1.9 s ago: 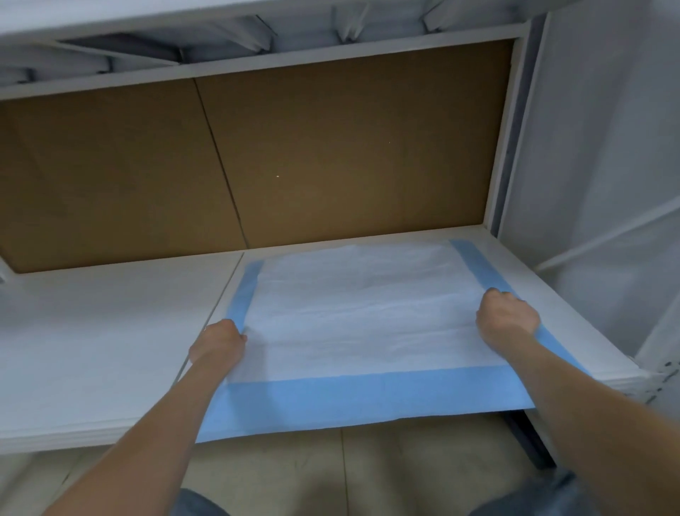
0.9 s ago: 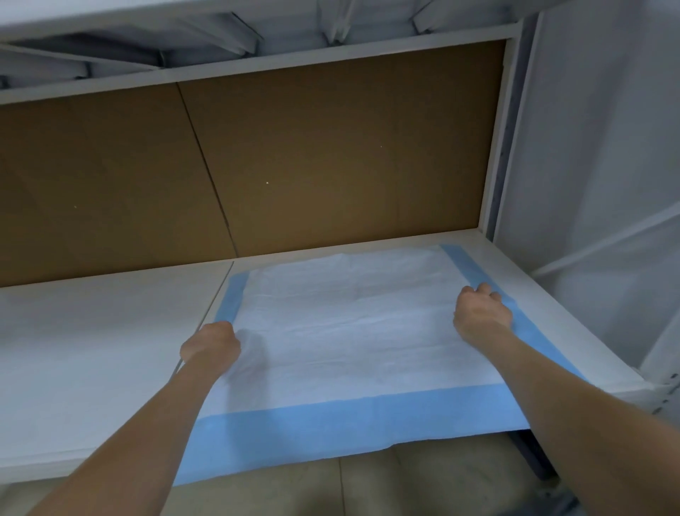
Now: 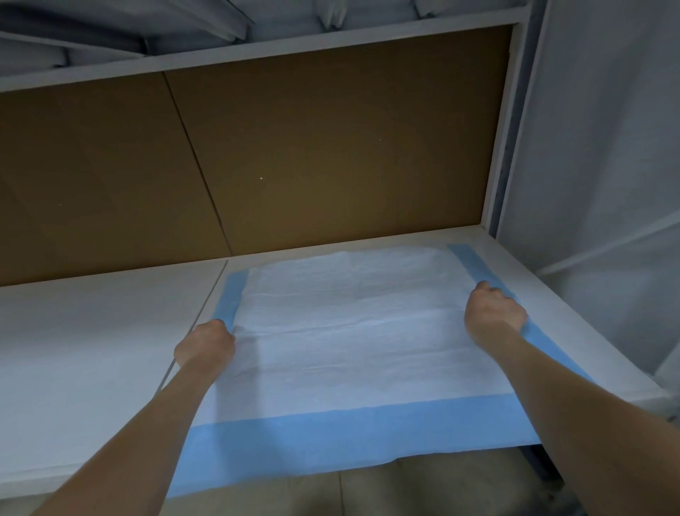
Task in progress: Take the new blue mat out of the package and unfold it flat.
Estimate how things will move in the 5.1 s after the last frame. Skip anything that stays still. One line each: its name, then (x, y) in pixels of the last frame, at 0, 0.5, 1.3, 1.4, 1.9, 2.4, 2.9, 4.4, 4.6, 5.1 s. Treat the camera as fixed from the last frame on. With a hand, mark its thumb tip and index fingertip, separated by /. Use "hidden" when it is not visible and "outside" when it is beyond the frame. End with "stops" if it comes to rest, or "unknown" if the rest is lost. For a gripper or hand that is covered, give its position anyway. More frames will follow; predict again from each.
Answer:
white pad with blue border: (353, 330) (355, 340) (356, 327) (356, 328) (355, 327) (357, 328) (365, 327) (370, 324) (372, 323) (366, 323)
left hand: (221, 329)/(218, 333) (224, 343)/(220, 344) (249, 315)/(247, 296) (283, 318)/(281, 294) (279, 325)/(272, 308) (273, 332)/(257, 308) (261, 295)/(254, 285) (264, 292)/(260, 293) (253, 293)/(247, 282) (231, 360)/(213, 353)
right hand: (484, 315)/(491, 290) (492, 314)/(496, 300) (451, 292)/(459, 270) (420, 302)/(432, 278) (415, 308)/(429, 289) (400, 315)/(415, 294) (307, 299)/(315, 283) (306, 292)/(315, 288) (305, 300)/(316, 290) (313, 343)/(326, 326)

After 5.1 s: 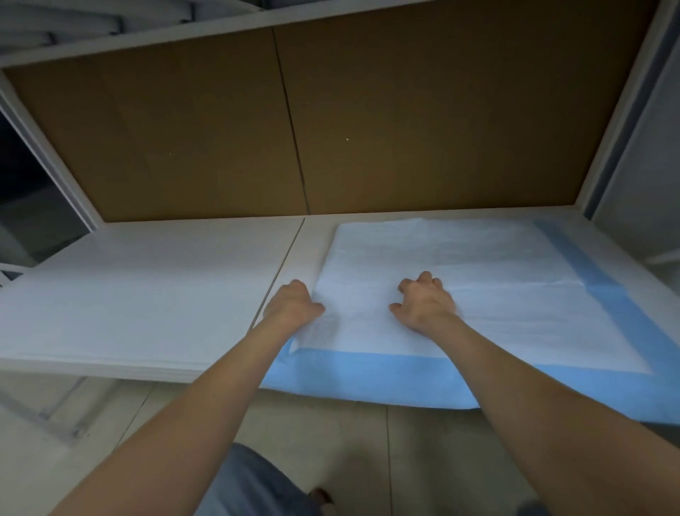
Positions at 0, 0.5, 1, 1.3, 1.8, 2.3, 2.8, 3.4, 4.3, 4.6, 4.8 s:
white pad with blue border: (448, 287) (449, 288) (448, 288) (448, 286) (443, 289) (435, 285) (443, 293) (442, 292) (447, 286) (452, 283) (445, 287)
left hand: (318, 303)/(300, 295) (316, 314)/(308, 316) (323, 321)/(318, 326) (312, 308)/(316, 322) (321, 295)/(303, 288) (312, 301)/(306, 288) (296, 339)/(282, 349) (301, 348)/(295, 328) (298, 339)/(304, 320) (295, 315)/(314, 289) (294, 329)/(314, 303)
right hand: (394, 299)/(404, 286) (393, 304)/(400, 291) (380, 308)/(390, 294) (377, 307)/(388, 292) (409, 301)/(414, 288) (412, 312)/(423, 290) (428, 354)/(430, 333) (432, 352)/(432, 330) (470, 325)/(450, 308) (486, 326)/(465, 296) (484, 336)/(462, 306)

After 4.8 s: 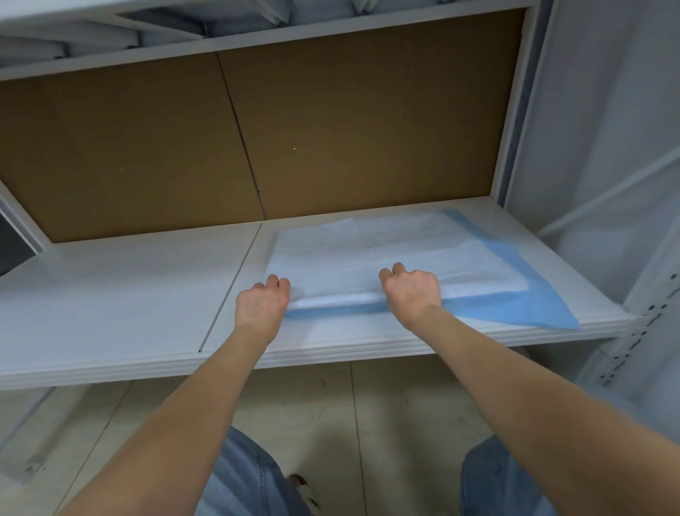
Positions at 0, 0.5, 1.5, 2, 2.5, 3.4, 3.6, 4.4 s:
left hand: (255, 310)/(272, 287) (273, 331)/(275, 314) (329, 299)/(319, 284) (421, 295)/(420, 290) (436, 297)/(433, 289) (446, 305)/(435, 288) (437, 303)/(438, 285) (302, 342)/(323, 318)
right hand: (412, 296)/(394, 275) (397, 311)/(388, 304) (384, 287)/(395, 283) (460, 292)/(455, 287) (481, 294)/(475, 286) (511, 302)/(503, 275) (471, 283)/(468, 271) (441, 301)/(423, 282)

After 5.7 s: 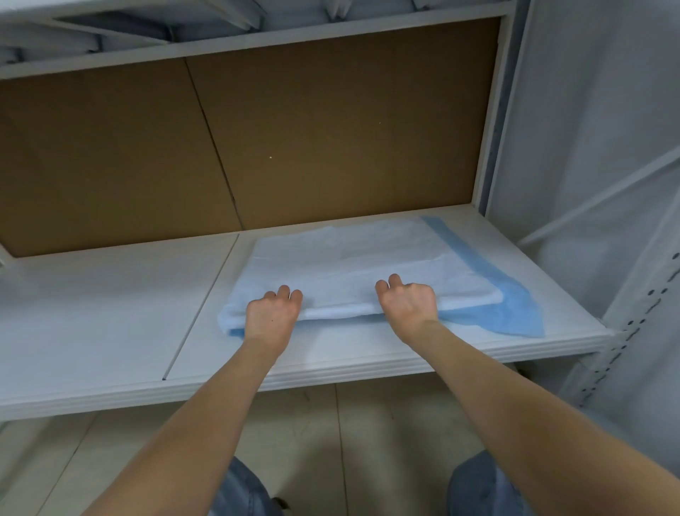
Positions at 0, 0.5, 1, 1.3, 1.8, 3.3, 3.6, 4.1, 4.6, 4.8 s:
white pad with blue border: (355, 268) (354, 276) (355, 270) (357, 270) (354, 266) (342, 277) (341, 278) (344, 279) stops
left hand: (272, 316)/(285, 295) (274, 330)/(280, 309) (320, 314)/(320, 307) (320, 300)/(322, 292) (318, 306)/(315, 289) (309, 327)/(307, 307) (312, 324)/(311, 311) (428, 307)/(433, 294) (430, 312)/(435, 300) (454, 318)/(437, 305)
right hand: (410, 312)/(392, 288) (397, 322)/(383, 302) (405, 318)/(389, 296) (402, 300)/(402, 294) (420, 295)/(408, 280) (405, 323)/(392, 299) (422, 313)/(412, 298) (475, 303)/(463, 288) (491, 312)/(483, 301) (493, 299)/(493, 297)

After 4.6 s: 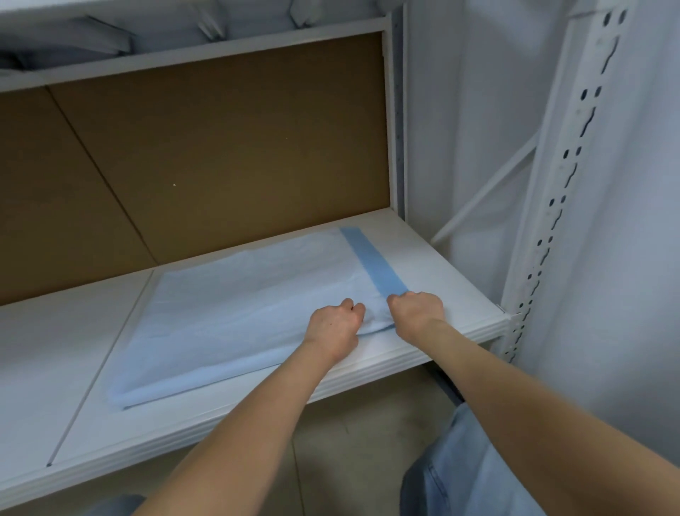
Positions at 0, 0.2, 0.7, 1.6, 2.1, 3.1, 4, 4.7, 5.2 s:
left hand: (348, 325)/(353, 312) (370, 328)/(355, 316) (348, 295)/(349, 283) (351, 299)/(352, 285) (357, 299)/(356, 292) (365, 316)/(364, 307) (390, 323)/(374, 311) (386, 314)/(375, 308) (351, 285)/(351, 278)
right hand: (406, 315)/(399, 304) (406, 302)/(407, 298) (361, 288)/(377, 280) (369, 288)/(374, 282) (392, 272)/(388, 277) (373, 303)/(371, 305) (379, 309)/(386, 303) (386, 305)/(384, 304) (366, 265)/(373, 266)

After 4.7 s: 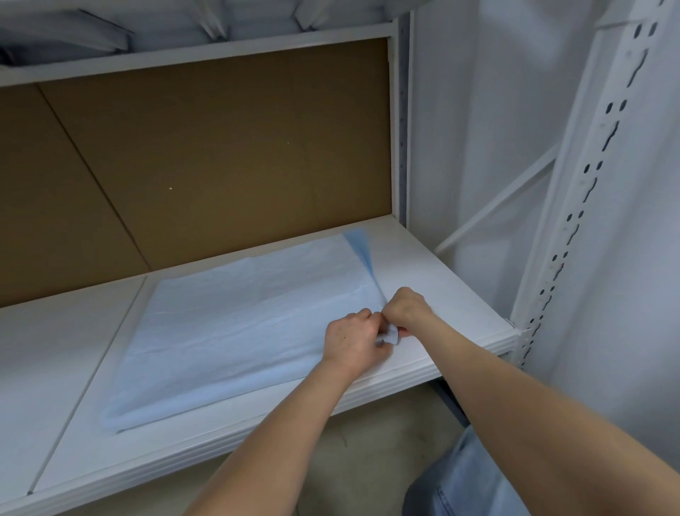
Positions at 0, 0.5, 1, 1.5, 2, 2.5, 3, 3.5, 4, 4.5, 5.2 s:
white pad with blue border: (253, 319) (256, 322) (255, 324) (256, 325) (258, 323) (255, 328) (252, 330) (252, 330) (248, 335) (253, 326) (260, 324)
left hand: (393, 330)/(380, 322) (355, 298)/(355, 290) (324, 282)/(321, 265) (324, 276)/(323, 267) (326, 267)/(323, 255) (331, 275)/(329, 264) (307, 267)/(301, 258) (308, 262)/(301, 251) (314, 261)/(307, 244) (297, 268)/(287, 253) (176, 332)/(163, 325)
right hand: (392, 319)/(390, 319) (371, 277)/(377, 278) (351, 263)/(355, 258) (356, 254)/(359, 252) (348, 252)/(353, 252) (356, 255)/(360, 256) (347, 245)/(349, 246) (349, 241)/(350, 244) (344, 245)/(343, 243) (342, 251)/(347, 235) (345, 292)/(349, 279)

